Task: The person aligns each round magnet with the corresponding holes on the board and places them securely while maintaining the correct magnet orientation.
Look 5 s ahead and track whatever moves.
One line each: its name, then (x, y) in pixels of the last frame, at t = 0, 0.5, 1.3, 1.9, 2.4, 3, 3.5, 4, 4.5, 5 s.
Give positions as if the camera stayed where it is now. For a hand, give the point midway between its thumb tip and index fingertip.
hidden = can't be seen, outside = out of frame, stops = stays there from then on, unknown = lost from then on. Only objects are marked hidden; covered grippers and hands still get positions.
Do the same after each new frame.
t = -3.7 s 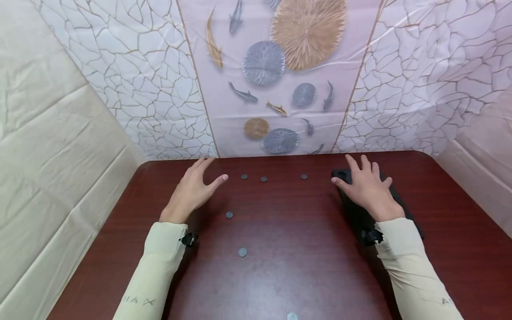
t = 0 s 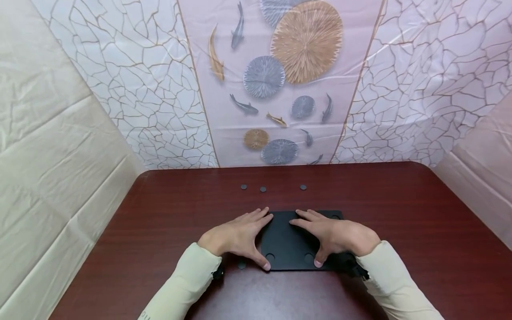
black board with round holes: (305, 239) (297, 234) (285, 229) stops
round gray magnet: hidden hidden hidden (230, 225) (230, 225) (227, 207) (221, 196) stops
left hand: (277, 237) (269, 233) (258, 228) (238, 223) (236, 226) (232, 208) (228, 198) (238, 217) (246, 261) (244, 264)
right hand: (305, 241) (313, 220) (317, 209) stops

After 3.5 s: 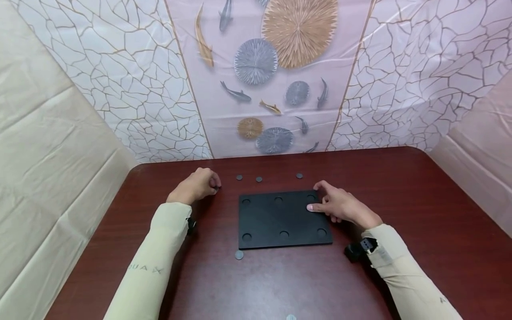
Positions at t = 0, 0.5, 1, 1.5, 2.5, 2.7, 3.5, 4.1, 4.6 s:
round gray magnet: (239, 255) (239, 255) (240, 255) (243, 258) hidden hidden (325, 261) stops
left hand: (224, 189) (234, 208) (244, 251) (242, 254) (294, 275) (301, 275) (321, 278) (295, 242) (263, 210)

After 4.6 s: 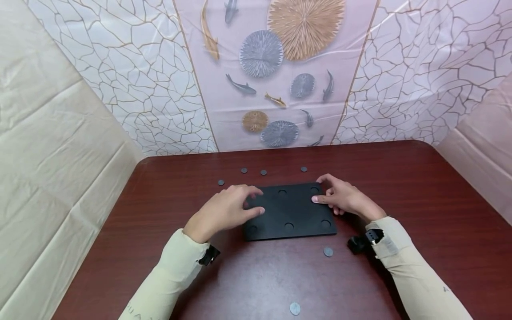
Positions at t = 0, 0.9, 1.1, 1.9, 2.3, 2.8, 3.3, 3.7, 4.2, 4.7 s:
left hand: (267, 202) (252, 193) stops

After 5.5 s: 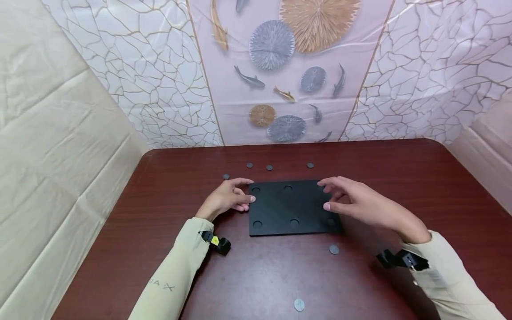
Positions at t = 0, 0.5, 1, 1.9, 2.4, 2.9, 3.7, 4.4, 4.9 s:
right hand: (324, 195) (319, 208) (309, 239) (300, 298) (302, 307) (306, 306) (300, 306) (304, 304) (302, 301)

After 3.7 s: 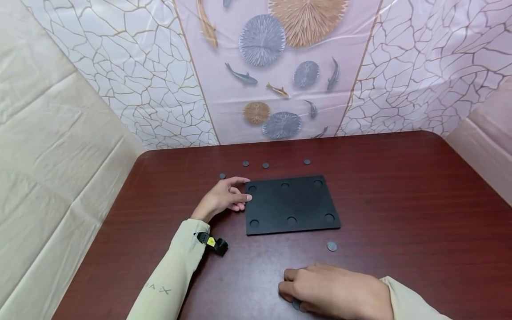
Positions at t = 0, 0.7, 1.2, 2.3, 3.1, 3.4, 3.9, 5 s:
round gray magnet: (297, 304) (297, 304) (293, 299) (282, 282) (282, 278) (283, 277) (283, 269) (274, 232)
right hand: (298, 304) (302, 302) (299, 299) (285, 286) (285, 281) (286, 280) (284, 272) (277, 233)

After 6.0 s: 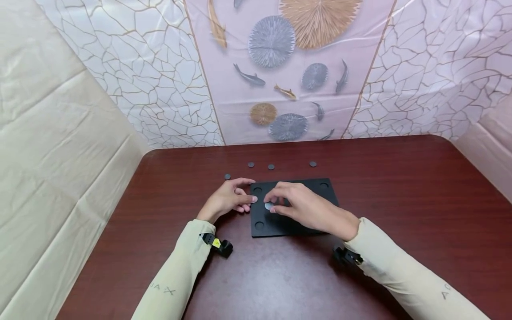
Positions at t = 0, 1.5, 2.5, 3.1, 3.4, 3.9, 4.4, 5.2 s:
round gray magnet: (269, 206) (260, 186) (259, 189) stops
right hand: (272, 206) (264, 186) (262, 186) (262, 187) (261, 187) (262, 188) (273, 175) (302, 180)

